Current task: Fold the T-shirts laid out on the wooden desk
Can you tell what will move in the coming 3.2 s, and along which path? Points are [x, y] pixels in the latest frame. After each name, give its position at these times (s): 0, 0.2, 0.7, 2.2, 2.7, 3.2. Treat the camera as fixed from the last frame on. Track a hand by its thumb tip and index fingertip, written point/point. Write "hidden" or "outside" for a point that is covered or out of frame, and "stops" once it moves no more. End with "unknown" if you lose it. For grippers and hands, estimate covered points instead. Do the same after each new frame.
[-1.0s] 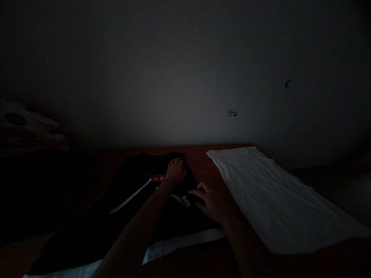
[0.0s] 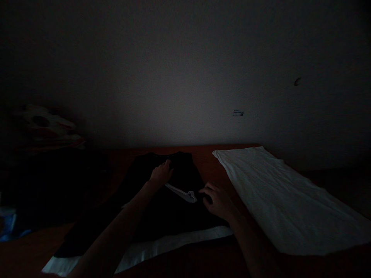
black T-shirt with white trim: [159, 205] [157, 203] [155, 206] [155, 214] [153, 216] [156, 214]
left hand: [172, 170]/[170, 165] [165, 182]/[165, 181] [129, 209]/[128, 206] [133, 205]/[137, 191] [132, 206]/[137, 192] [123, 195]/[129, 191]
right hand: [206, 198]/[198, 194] [202, 199]/[198, 195] [196, 202]/[192, 197] [176, 183]/[171, 181] [170, 178]/[169, 179] [182, 172]/[188, 167]

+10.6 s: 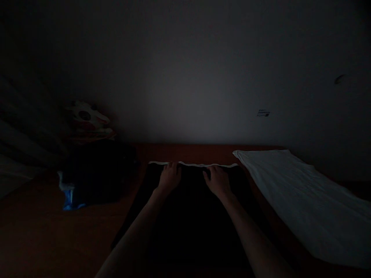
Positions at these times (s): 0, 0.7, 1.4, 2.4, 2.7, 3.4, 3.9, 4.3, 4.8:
black T-shirt with white trim: [192, 212] [189, 207] [190, 207] [207, 222] [239, 216] [322, 195] [330, 200] [300, 191] [300, 191]
left hand: [176, 169]/[176, 165] [162, 176]/[164, 172] [161, 174]/[161, 170] [162, 182]/[164, 182] [184, 169]/[185, 167] [260, 191]/[262, 189] [167, 183]/[168, 186] [164, 183]/[166, 183] [162, 182]/[163, 177]
right hand: [206, 173]/[208, 169] [210, 174]/[215, 166] [216, 174]/[220, 167] [227, 193]/[228, 190] [263, 209]/[257, 201] [332, 216]/[336, 212] [273, 205]/[276, 202] [205, 183]/[204, 183] [208, 181]/[209, 179]

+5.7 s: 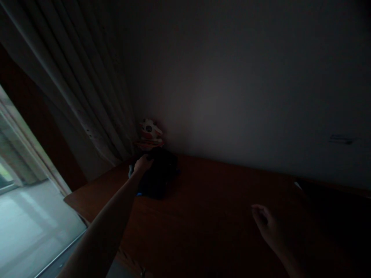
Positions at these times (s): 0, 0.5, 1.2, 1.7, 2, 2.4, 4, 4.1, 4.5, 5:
black T-shirt with gray print: [157, 164] [172, 146] [236, 197] [233, 192] [238, 196] [241, 199] [234, 207] [232, 209] [224, 226] [224, 231]
left hand: [153, 159]/[150, 156] [168, 134]/[168, 132] [221, 207]/[216, 188] [205, 185]/[202, 180] [228, 220]/[241, 224] [229, 210]/[232, 208] [212, 191]/[210, 182] [220, 204]/[218, 190] [220, 196]/[214, 201] [190, 172]/[188, 177]
right hand: [253, 208]/[252, 208] [254, 206]/[253, 206] [260, 203]/[260, 201] [282, 208]/[296, 203] [254, 202]/[252, 200] [253, 202]/[250, 204] [267, 206]/[276, 199] [262, 208]/[267, 200] [259, 209]/[256, 200] [302, 207]/[317, 211]

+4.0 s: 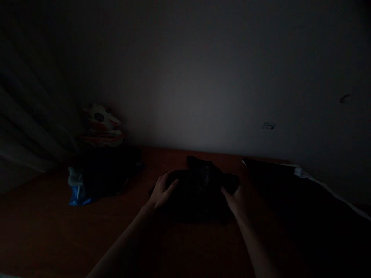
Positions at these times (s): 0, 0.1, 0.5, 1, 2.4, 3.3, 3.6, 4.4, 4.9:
black T-shirt with gray print: [198, 191] [197, 193] [190, 210] [191, 215] [185, 220] [186, 230] [186, 225] [188, 205] [187, 232]
left hand: [176, 181]/[175, 172] [184, 193]/[183, 179] [183, 185]/[179, 191] [152, 165]/[150, 171] [163, 177]/[165, 170] [158, 182]/[158, 177] [151, 176]/[151, 174] [143, 166]/[149, 147] [142, 185]/[140, 182]
right hand: [222, 185]/[229, 177] [219, 187]/[223, 179] [216, 189]/[214, 181] [245, 179]/[254, 180] [233, 181]/[235, 176] [221, 195]/[221, 190] [229, 186]/[230, 183] [257, 177]/[246, 159] [251, 199]/[244, 199]

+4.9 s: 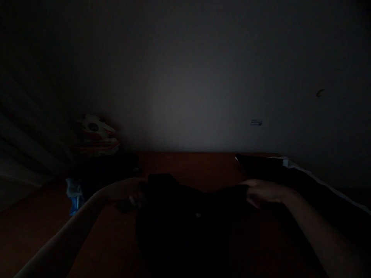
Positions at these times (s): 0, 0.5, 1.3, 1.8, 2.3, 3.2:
black T-shirt with gray print: [185, 228] [189, 198] [188, 201] [192, 192] [194, 181] [191, 178]
left hand: [140, 189]/[139, 187] [166, 197]/[165, 186] [149, 195]/[142, 202] [170, 224]/[174, 206] [165, 177]/[165, 179] [155, 182]/[158, 176]

